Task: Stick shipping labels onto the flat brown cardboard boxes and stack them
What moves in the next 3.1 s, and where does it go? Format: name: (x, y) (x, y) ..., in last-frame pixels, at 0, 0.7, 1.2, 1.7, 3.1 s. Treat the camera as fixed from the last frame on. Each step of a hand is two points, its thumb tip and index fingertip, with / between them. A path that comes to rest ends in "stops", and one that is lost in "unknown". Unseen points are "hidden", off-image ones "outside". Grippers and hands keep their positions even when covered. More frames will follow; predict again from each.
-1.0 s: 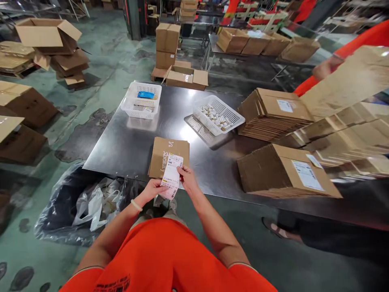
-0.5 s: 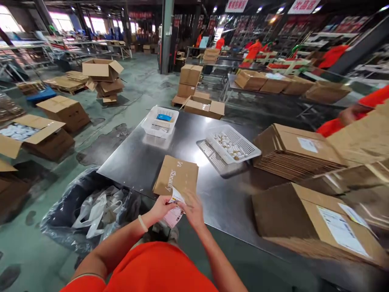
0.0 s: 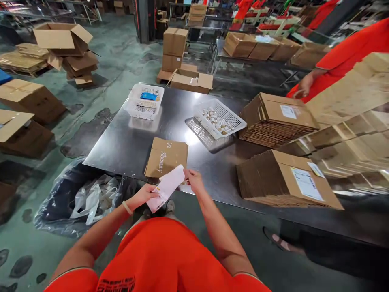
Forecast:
strip of shipping labels: (165, 188) (148, 199) (155, 191) (157, 184) (165, 178)
white shipping label: (187, 187) (168, 161) (165, 161) (172, 164) (217, 173)
flat brown cardboard box: (167, 159) (167, 159) (167, 159) (171, 159) (217, 170)
right hand: (183, 169)/(183, 175) (166, 167)/(164, 166) (161, 163)/(163, 154) (188, 166)/(188, 169) (173, 165)/(172, 167)

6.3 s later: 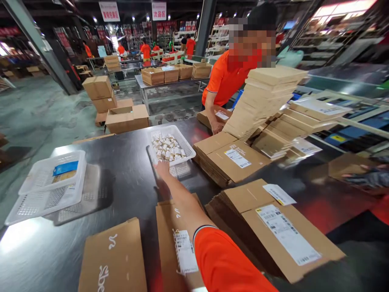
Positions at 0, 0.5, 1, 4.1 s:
white basket of small items: (171, 146) (164, 154) stops
right hand: (153, 166)/(158, 163) outside outside outside

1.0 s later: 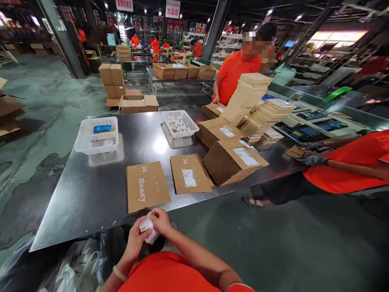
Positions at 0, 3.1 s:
left hand: (152, 227)/(148, 215) (156, 219)/(152, 216)

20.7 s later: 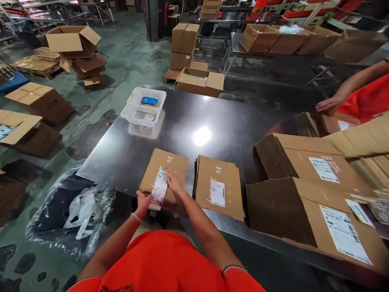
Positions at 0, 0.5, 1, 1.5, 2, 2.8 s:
strip of shipping labels: (156, 202) (154, 204) (144, 212) (144, 196) (153, 200) (151, 208)
flat brown cardboard box: (165, 174) (165, 174) (165, 174) (165, 172) (217, 182) (214, 186)
white shipping label: (160, 184) (158, 186) (159, 178) (162, 178) (215, 188) (212, 192)
left hand: (152, 194)/(143, 191) (157, 199)/(151, 198) (146, 202)/(143, 207) (145, 183)/(148, 182) (160, 192)/(156, 194) (154, 208)/(154, 198)
right hand: (166, 177)/(161, 171) (163, 180)/(160, 173) (155, 186)/(158, 172) (180, 178)/(185, 175) (224, 188)/(235, 186) (154, 203)/(154, 200)

